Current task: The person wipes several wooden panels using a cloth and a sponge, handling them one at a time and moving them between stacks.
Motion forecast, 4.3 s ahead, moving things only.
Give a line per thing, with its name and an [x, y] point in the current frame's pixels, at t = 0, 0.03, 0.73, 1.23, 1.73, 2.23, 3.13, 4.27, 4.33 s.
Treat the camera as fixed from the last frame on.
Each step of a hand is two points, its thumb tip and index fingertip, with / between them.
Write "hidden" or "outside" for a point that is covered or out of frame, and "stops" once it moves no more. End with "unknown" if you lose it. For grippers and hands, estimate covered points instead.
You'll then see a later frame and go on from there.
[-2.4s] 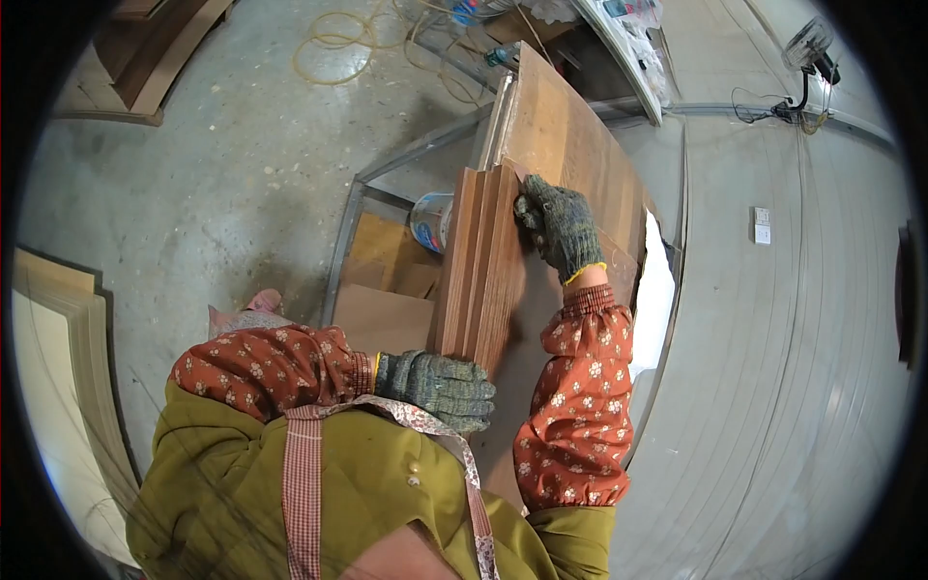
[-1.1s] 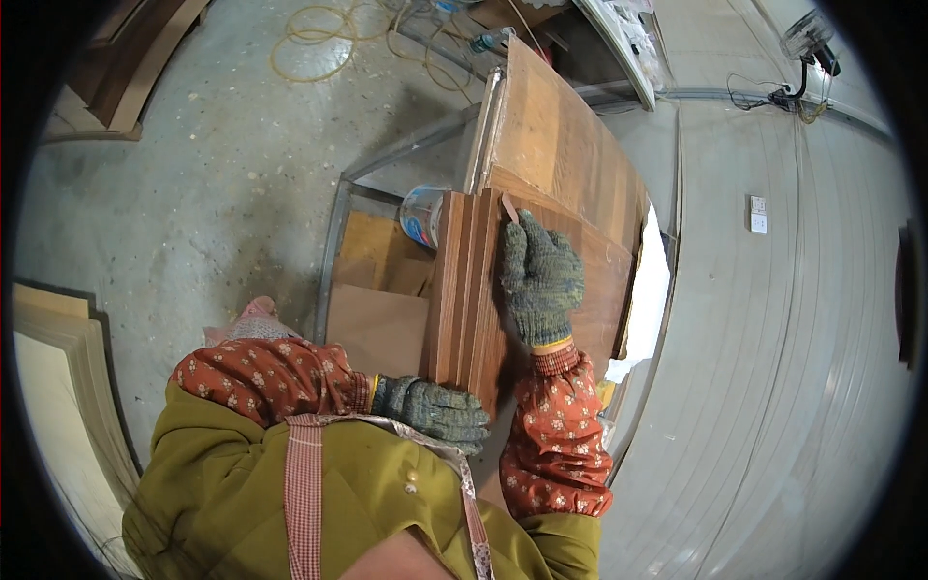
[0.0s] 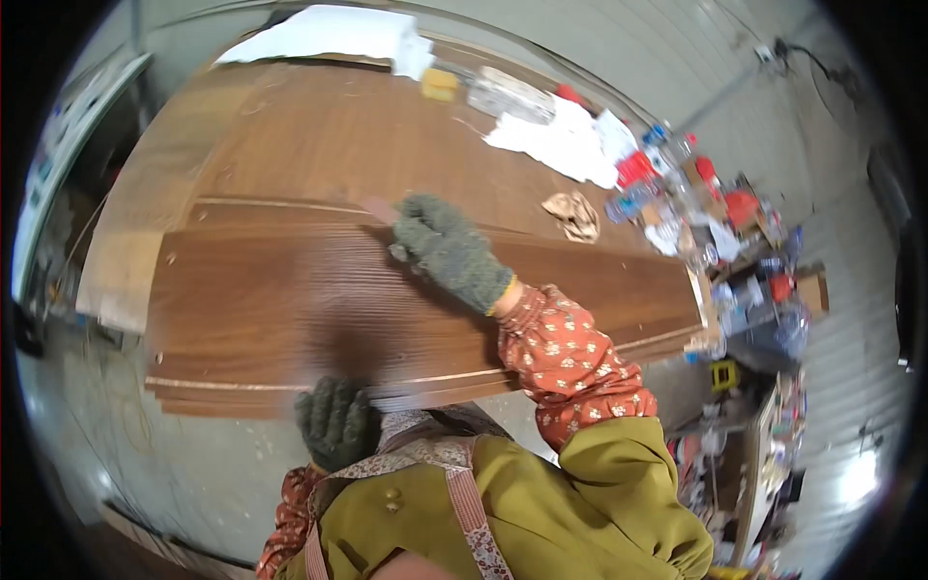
long brown wooden panel: [399, 307] [399, 307] [399, 307] [399, 307] [454, 287] [426, 300] [487, 314] [400, 267] [400, 267]
pale yellow stained sponge: hidden hidden hidden hidden hidden hidden [679, 286] [530, 403] [503, 401]
small reddish sandpaper piece: [378, 209] [417, 207] hidden hidden hidden hidden hidden hidden hidden
left hand: [383, 412]/[372, 394] [377, 409]/[368, 389] [404, 392]/[373, 370] [508, 396]/[480, 387] [450, 425]/[420, 411] [462, 400]/[459, 387] [389, 382]/[379, 374] [373, 445]/[371, 428] [359, 462]/[361, 447]
right hand: [391, 237]/[392, 219] [428, 229]/[430, 221] [693, 258]/[690, 259] [679, 221]/[685, 206] [568, 267]/[555, 234] [546, 285]/[534, 246] [694, 288]/[694, 294] [542, 396]/[526, 378] [517, 392]/[495, 375]

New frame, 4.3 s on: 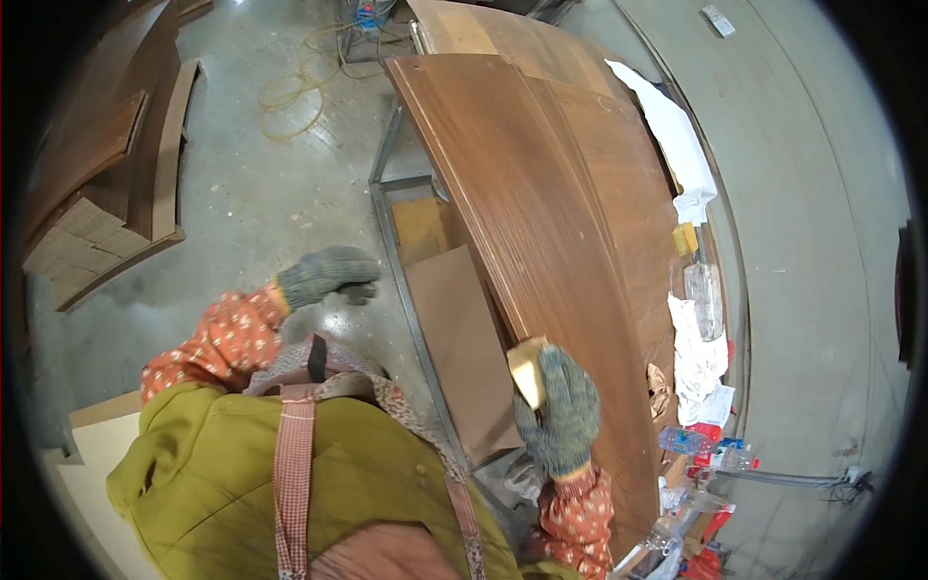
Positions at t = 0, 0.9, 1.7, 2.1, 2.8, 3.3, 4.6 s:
long brown wooden panel: [548, 261] [548, 261] [548, 261] [557, 328] [547, 335] [542, 337] [541, 267]
pale yellow stained sponge: [528, 371] [527, 358] [528, 352] [578, 510] [605, 574] [602, 544] [486, 178]
left hand: [358, 278]/[373, 277] [271, 249]/[279, 255] [340, 236]/[349, 242] [446, 289]/[455, 293] [454, 277]/[473, 282] [471, 300]/[483, 302] [447, 302]/[471, 292]
right hand: [524, 393]/[548, 349] [519, 373]/[549, 331] [511, 363]/[558, 335] [573, 509]/[607, 509] [602, 577]/outside [595, 557]/[625, 545] [488, 198]/[502, 137]

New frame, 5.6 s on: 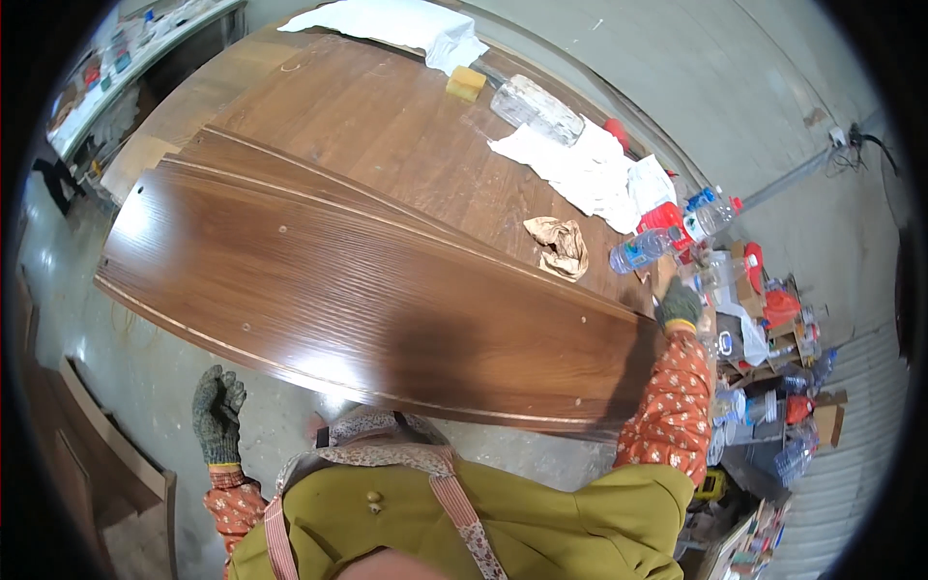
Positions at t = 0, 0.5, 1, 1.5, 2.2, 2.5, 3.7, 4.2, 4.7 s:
crumpled beige cloth: [558, 246] [525, 205] [211, 383] [137, 239] [169, 283] [105, 265] [125, 326] [143, 321] [172, 342]
pale yellow stained sponge: [666, 273] hidden hidden hidden hidden [632, 268] hidden [700, 229] [446, 158]
left hand: [208, 385]/[215, 369] [233, 401]/[234, 380] [289, 397]/[288, 379] [144, 266]/[128, 251] [155, 297]/[148, 277] [97, 297]/[91, 285] [118, 323]/[110, 317] [133, 316]/[129, 303] [152, 337]/[154, 321]
right hand: [651, 291]/[668, 268] [548, 204]/[548, 190] [362, 318]/[340, 278] [424, 237]/[424, 213] [432, 237]/[434, 218] [451, 247]/[466, 228] [639, 255]/[659, 258] [689, 241]/[711, 233] [522, 163]/[516, 139]

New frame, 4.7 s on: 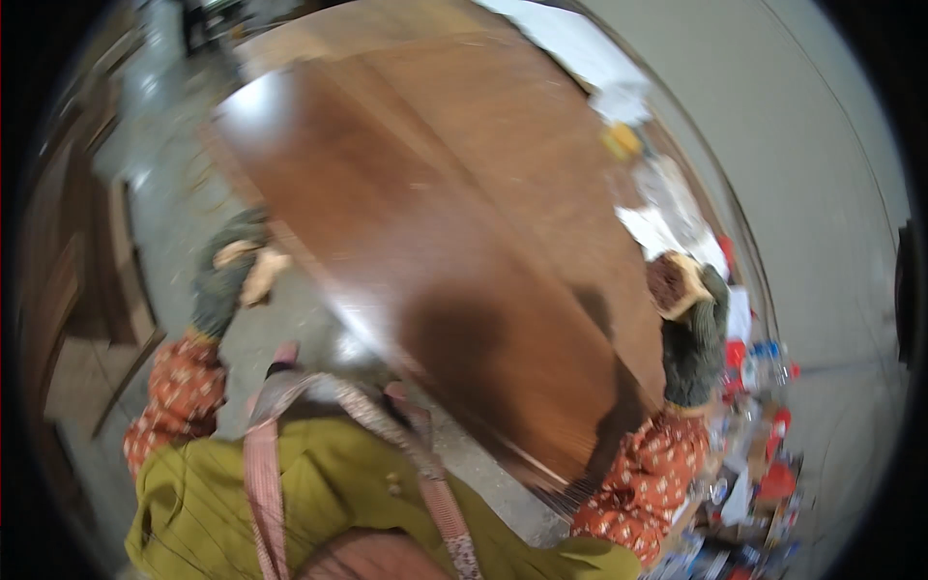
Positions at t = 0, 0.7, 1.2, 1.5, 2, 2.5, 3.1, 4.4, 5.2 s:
crumpled beige cloth: [257, 270] [174, 263] [197, 268] [195, 267] [189, 269] [184, 244] [213, 162] [298, 249] [285, 213]
pale yellow stained sponge: [674, 283] [121, 161] [105, 146] [105, 159] [149, 192] [221, 334] [424, 479] [358, 476] [601, 552]
left hand: [235, 254]/[243, 235] [172, 251]/[176, 236] [191, 258]/[196, 243] [193, 259]/[196, 242] [187, 259]/[191, 242] [183, 228]/[186, 213] [211, 152]/[213, 130] [296, 235]/[305, 218] [284, 203]/[287, 179]
right hand: [705, 305]/[701, 274] [257, 195]/[235, 138] [233, 164]/[202, 126] [227, 182]/[202, 143] [268, 242]/[241, 186] [321, 365]/[324, 325] [455, 468]/[487, 460] [422, 387]/[404, 357] [582, 499]/[592, 487]

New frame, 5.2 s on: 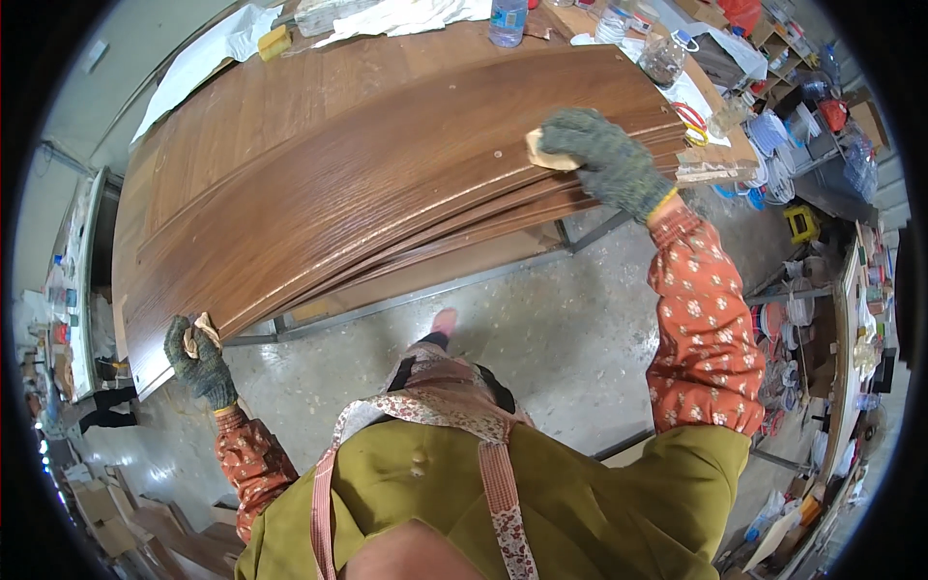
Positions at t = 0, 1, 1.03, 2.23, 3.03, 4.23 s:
crumpled beige cloth: [202, 333] [278, 283] [288, 282] [500, 166] [558, 149] [610, 140]
pale yellow stained sponge: [548, 149] [606, 130] [622, 124] [687, 107] [680, 106] [675, 93]
left hand: [194, 330]/[180, 322] [257, 283]/[237, 277] [268, 280]/[246, 273] [475, 173]/[465, 150] [526, 154]/[523, 131] [583, 142]/[575, 116]
right hand: [548, 166]/[526, 146] [613, 143]/[596, 138] [631, 133]/[613, 129] [687, 119]/[684, 94] [691, 122]/[669, 98] [673, 106]/[674, 75]

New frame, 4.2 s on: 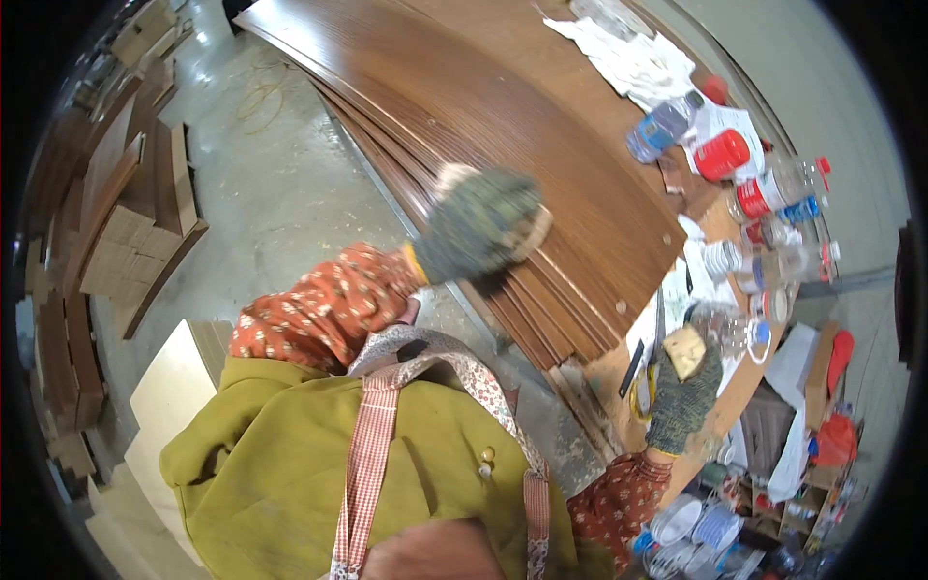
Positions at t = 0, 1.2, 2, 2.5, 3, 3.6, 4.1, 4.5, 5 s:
long brown wooden panel: [486, 130] [486, 130] [370, 69] [384, 55] [364, 56] [345, 82] [376, 80] [392, 100] [387, 75]
crumpled beige cloth: [500, 210] [397, 22] [564, 107] [273, 5] [515, 63] stops
left hand: [526, 226]/[539, 194] [381, 12]/outside [272, 53]/[280, 62] [283, 61]/[287, 74] [287, 60]/[294, 70] [242, 55]/[247, 54] [296, 70]/[307, 76] [288, 73]/[295, 85] [279, 48]/[287, 38]
right hand: [666, 353]/[707, 339] [392, 80]/[437, 23] [545, 102]/[574, 96] [275, 12]/[277, 3] [511, 52]/[551, 41] [367, 132]/[374, 73] [326, 83]/[343, 55] [426, 96]/[477, 74] [365, 81]/[379, 50]

